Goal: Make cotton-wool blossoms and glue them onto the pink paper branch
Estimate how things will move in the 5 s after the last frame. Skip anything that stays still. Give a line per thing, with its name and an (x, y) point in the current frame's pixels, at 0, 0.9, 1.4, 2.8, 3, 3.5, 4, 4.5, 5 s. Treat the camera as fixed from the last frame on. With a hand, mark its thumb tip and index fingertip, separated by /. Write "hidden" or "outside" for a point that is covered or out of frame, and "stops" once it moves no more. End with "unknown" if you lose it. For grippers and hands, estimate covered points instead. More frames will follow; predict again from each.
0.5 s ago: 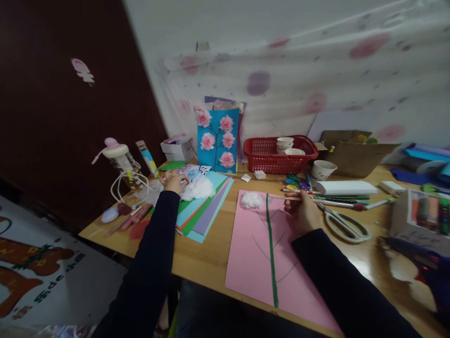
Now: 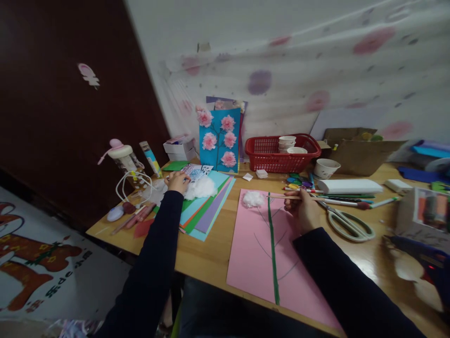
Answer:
wooden craft stick: (294, 197) (283, 200) (279, 202) (271, 205) (269, 208) (270, 207) (285, 206) (278, 204) (286, 203)
left hand: (188, 180)/(190, 181) (245, 198)/(243, 196) (250, 208)/(254, 210) (252, 222)/(249, 191) (254, 222)/(249, 191) (254, 223)/(251, 192) (253, 221)/(256, 200) (250, 221)/(248, 191) (184, 186)/(186, 183)
right hand: (299, 185)/(290, 192) (294, 184)/(280, 199) (288, 188)/(274, 201) (266, 202)/(264, 210) (263, 203)/(262, 210) (263, 201)/(262, 209) (285, 194)/(273, 204) (278, 194)/(269, 204) (289, 192)/(275, 203)

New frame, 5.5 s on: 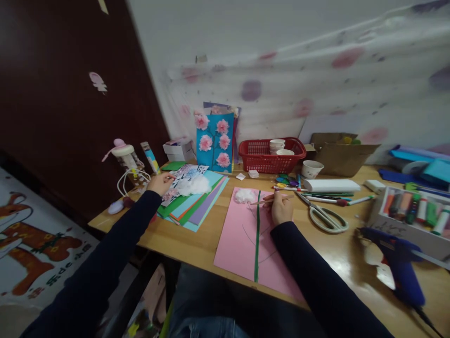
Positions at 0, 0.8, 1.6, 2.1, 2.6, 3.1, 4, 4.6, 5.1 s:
wooden craft stick: (274, 199) (274, 199) (269, 198) (266, 199) (264, 198) (261, 199) (264, 199) (271, 198) (271, 200)
left hand: (173, 180)/(174, 180) (163, 185)/(166, 179) (244, 201)/(252, 197) (244, 211)/(243, 191) (244, 217)/(239, 189) (243, 217)/(239, 190) (242, 216)/(238, 191) (244, 215)/(240, 189) (233, 204)/(235, 204)
right hand: (276, 189)/(265, 199) (276, 190)/(266, 199) (274, 188)/(264, 199) (270, 189)/(260, 199) (265, 190)/(257, 199) (258, 192)/(253, 200) (264, 190)/(255, 198) (274, 187)/(263, 197) (284, 189)/(273, 197)

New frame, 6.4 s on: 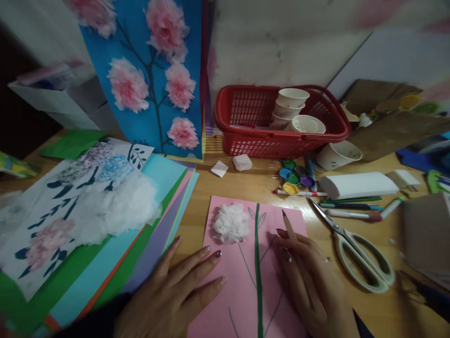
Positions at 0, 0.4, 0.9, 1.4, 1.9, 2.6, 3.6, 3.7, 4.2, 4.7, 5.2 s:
wooden craft stick: (292, 234) (324, 251) (352, 264) (304, 260) (312, 257) (317, 254) (322, 263) (323, 264) (318, 261) (317, 254) (317, 255)
left hand: outside/(227, 282) outside/(224, 279) outside/(215, 304) (290, 313)/(277, 253) (271, 255)/(280, 233) outside/(316, 258) (226, 293)/(219, 272) (261, 275)/(258, 253) (264, 253)/(256, 254) (301, 298)/(264, 256) unknown
right hand: (288, 258)/(276, 242) (296, 259)/(306, 230) (317, 297)/(315, 268) (312, 292)/(292, 260) (310, 287)/(294, 258) (311, 286)/(294, 259) (313, 291)/(300, 266) (311, 290)/(299, 266) (308, 289)/(296, 264) stops

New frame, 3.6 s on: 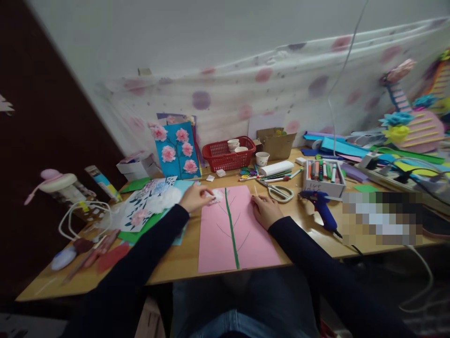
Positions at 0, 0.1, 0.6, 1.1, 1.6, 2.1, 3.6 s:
left hand: (214, 197)/(212, 196) (231, 201)/(230, 196) (232, 195)/(229, 197) (233, 187)/(225, 186) (209, 182)/(202, 180) unknown

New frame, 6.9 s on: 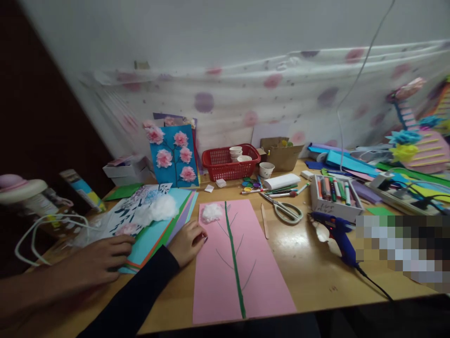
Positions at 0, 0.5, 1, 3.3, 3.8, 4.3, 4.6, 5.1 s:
blue hot glue gun: (337, 233) (337, 233) (337, 233) (337, 233) (337, 233) (337, 233) (337, 233) (336, 219)
left hand: (203, 238)/(206, 240) (202, 238)/(206, 240) (207, 239)/(207, 238) (207, 239)/(202, 219) (206, 239)/(201, 219) (207, 239)/(201, 219) (211, 247)/(201, 216) (212, 248)/(204, 219)

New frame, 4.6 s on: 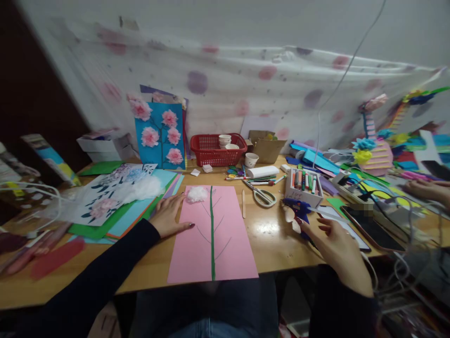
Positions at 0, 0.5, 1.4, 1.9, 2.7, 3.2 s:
blue hot glue gun: (301, 211) (301, 201) (236, 184) stops
left hand: (193, 223)/(185, 195) (194, 223)/(189, 198) (189, 226)/(190, 208) (187, 230)/(189, 210) stops
right hand: (301, 220)/(315, 222) (286, 194)/(287, 207) (229, 183)/(241, 195) (227, 183)/(239, 195) (229, 185)/(240, 195) (231, 185)/(240, 195)

